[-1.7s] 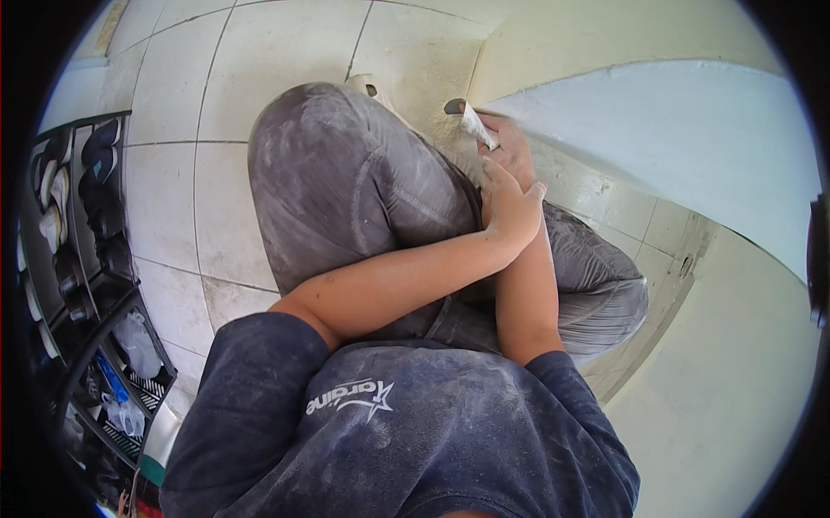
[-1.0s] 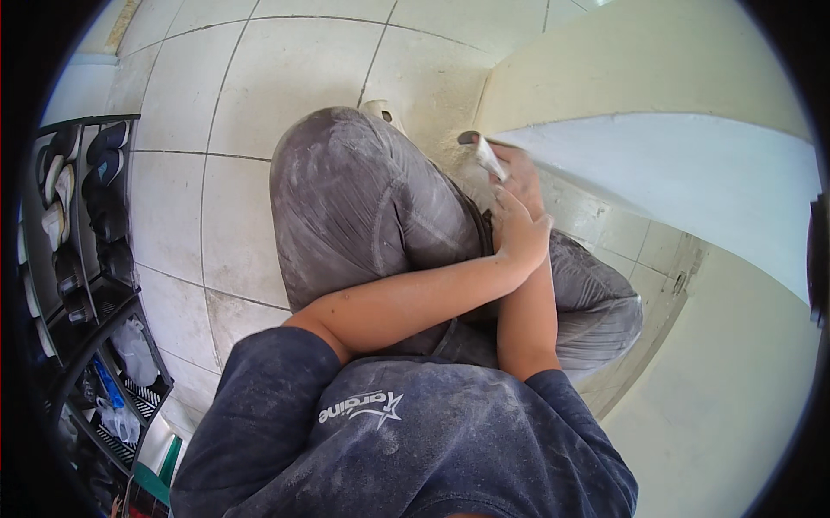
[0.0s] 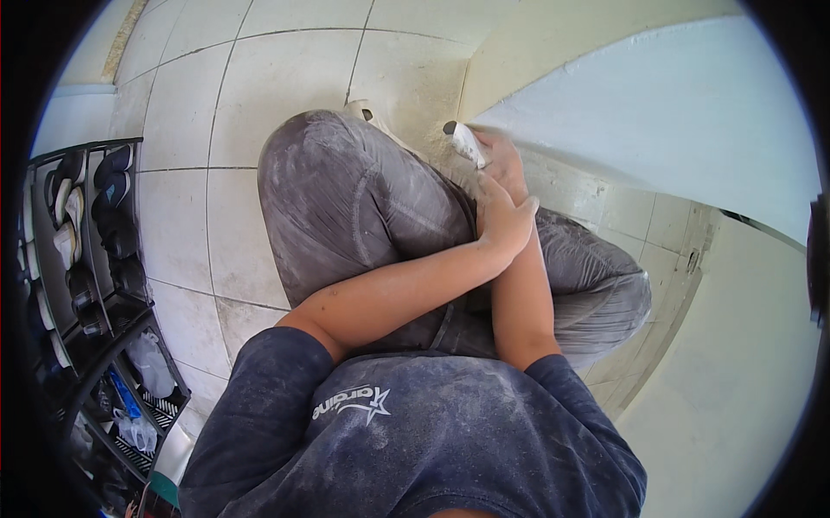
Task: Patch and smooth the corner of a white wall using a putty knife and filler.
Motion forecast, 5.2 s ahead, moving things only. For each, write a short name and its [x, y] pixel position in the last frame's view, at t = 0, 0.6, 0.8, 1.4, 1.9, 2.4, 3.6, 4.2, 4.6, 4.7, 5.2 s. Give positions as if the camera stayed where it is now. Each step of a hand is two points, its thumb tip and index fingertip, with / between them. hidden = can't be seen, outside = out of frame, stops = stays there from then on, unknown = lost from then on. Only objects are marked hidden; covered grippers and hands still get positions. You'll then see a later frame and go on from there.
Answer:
folded white sandpaper sheet: [466, 144] [470, 145] [466, 143] [469, 146] [472, 147] [473, 147] [478, 143] [449, 140] [436, 135] [435, 134] [518, 156]
left hand: [530, 199]/[477, 176] [529, 197]/[488, 172] [530, 196]/[490, 174] [530, 195]/[494, 174] [530, 205]/[494, 178] [532, 200]/[493, 175] [539, 199]/[493, 172] [517, 184]/[482, 168] [523, 190]/[476, 170] [522, 184]/[480, 163] [494, 147]/[480, 156]
right hand: [471, 133]/[458, 134] [476, 142]/[471, 135] [471, 153]/[473, 137] [483, 144]/[475, 142] [485, 134]/[477, 134] [485, 140]/[477, 139] [479, 149]/[478, 133] [462, 144]/[464, 143] [458, 132]/[455, 130] [462, 128]/[458, 128] [546, 154]/[556, 157]

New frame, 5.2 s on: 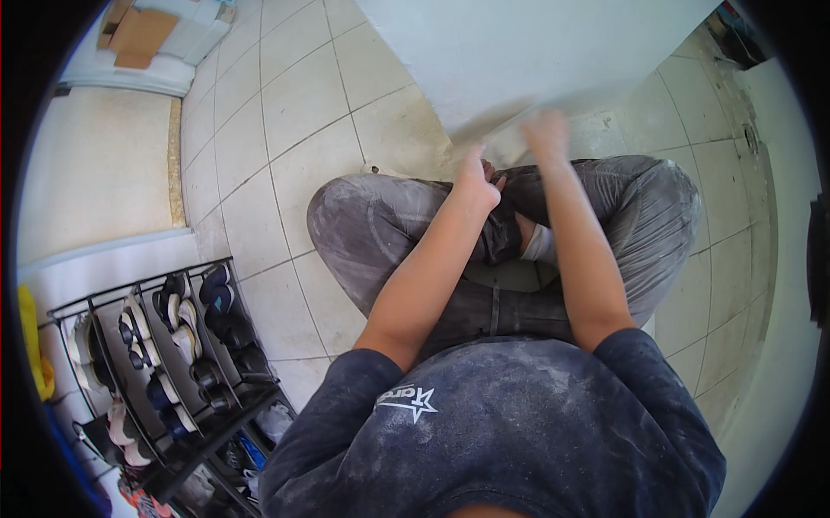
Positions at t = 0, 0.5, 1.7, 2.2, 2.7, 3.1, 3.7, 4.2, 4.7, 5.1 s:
folded white sandpaper sheet: [510, 137] [603, 138] [598, 143] [608, 137] [592, 148] [584, 175] [598, 180] stops
left hand: [477, 141]/[481, 155] [529, 164]/[510, 148] [492, 124]/[483, 122] [554, 157]/[547, 146] stops
right hand: [528, 121]/[541, 118] [622, 121]/[618, 113] [618, 122]/[615, 116] [624, 121]/[624, 114] [610, 125]/[607, 109] [608, 164]/[596, 130] [620, 160]/[607, 137] stops

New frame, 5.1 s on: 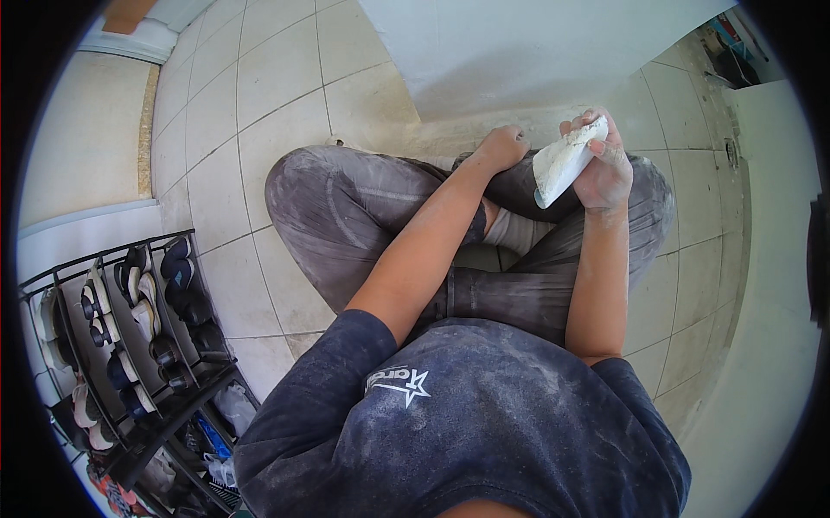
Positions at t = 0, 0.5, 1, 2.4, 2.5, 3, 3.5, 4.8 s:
folded white sandpaper sheet: [564, 162] [565, 158] [565, 160] [570, 160] [570, 160] [572, 157] [561, 137] [485, 131]
left hand: [526, 144]/[520, 136] [526, 145]/[519, 136] [526, 144]/[520, 134] [527, 143]/[519, 136] [526, 143]/[519, 135] [525, 143]/[519, 137] [450, 156]/[453, 150] [375, 98]/[371, 92]
right hand: [597, 148]/[586, 120] [601, 145]/[586, 116] [592, 148]/[586, 117] [596, 144]/[590, 117] [597, 144]/[590, 117] [598, 141]/[591, 114] [580, 109]/[571, 102] [497, 133]/[489, 125]

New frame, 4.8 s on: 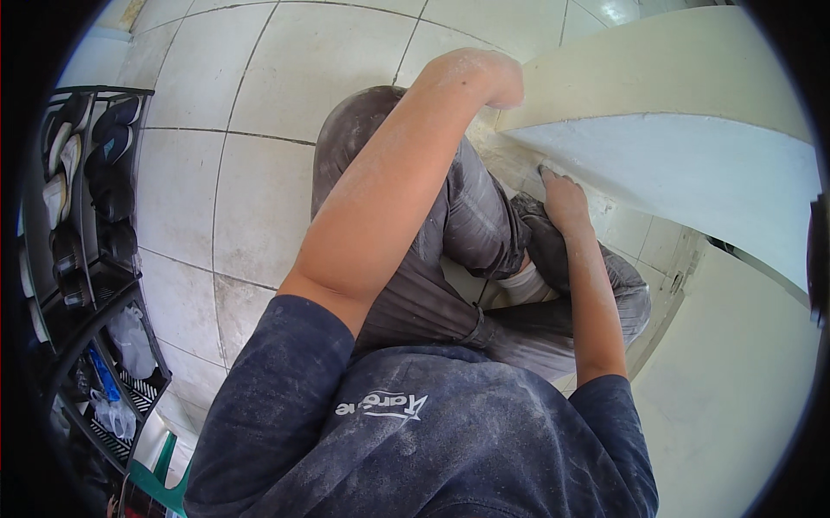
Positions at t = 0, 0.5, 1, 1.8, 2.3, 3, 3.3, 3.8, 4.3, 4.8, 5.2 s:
folded white sandpaper sheet: [541, 176] [537, 178] [580, 193] [532, 163] [495, 142] [492, 144] [528, 171] [536, 179] [547, 169] [493, 149] [484, 150]
right hand: [552, 187]/[547, 173] [553, 184]/[547, 164] [585, 197]/[584, 193] [536, 170]/[536, 172] [502, 153]/[500, 151] [496, 151]/[494, 145] [535, 174]/[536, 168] [540, 164]/[535, 163] [555, 158]/[541, 154] [507, 138]/[495, 133] [500, 137]/[490, 133]

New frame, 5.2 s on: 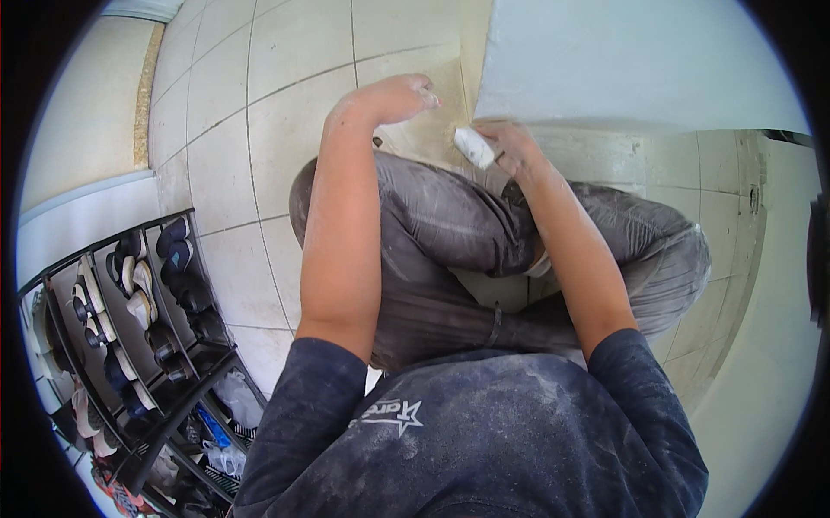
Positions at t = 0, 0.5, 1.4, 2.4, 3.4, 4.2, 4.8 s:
left hand: [439, 103]/[423, 86] [440, 104]/[425, 83] [439, 102]/[423, 84] [436, 104]/[424, 87] [437, 87]/[438, 70] [431, 69]/[440, 57] [429, 74]/[438, 59]

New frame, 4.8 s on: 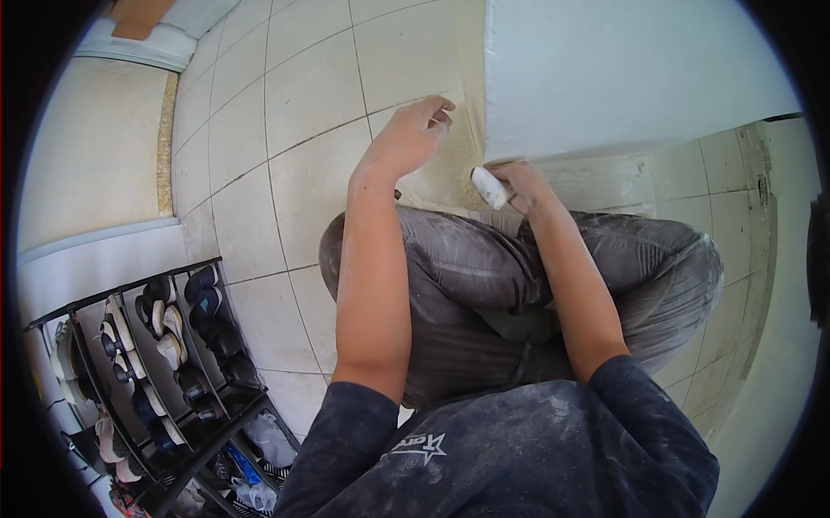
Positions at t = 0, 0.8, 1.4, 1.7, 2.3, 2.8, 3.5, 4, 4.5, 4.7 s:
folded white sandpaper sheet: [489, 188] [482, 182] [484, 185] [477, 176] [481, 184] [482, 172] [590, 194] [611, 200] [522, 206] [499, 184]
left hand: [437, 127]/[445, 111] [436, 127]/[444, 109] [444, 126]/[451, 112] [437, 125]/[442, 112] [435, 123]/[439, 104] [441, 125]/[446, 108] [448, 158]/[448, 159] [490, 179]/[497, 162] [427, 117]/[428, 108] [421, 112]/[419, 101]
right hand: [493, 170]/[481, 167] [485, 167]/[475, 167] [482, 167]/[472, 168] [481, 162]/[472, 163] [482, 168]/[474, 167] [485, 163]/[473, 165] [589, 173]/[596, 158] [612, 183]/[618, 159] [521, 182]/[523, 173] [493, 164]/[485, 167]

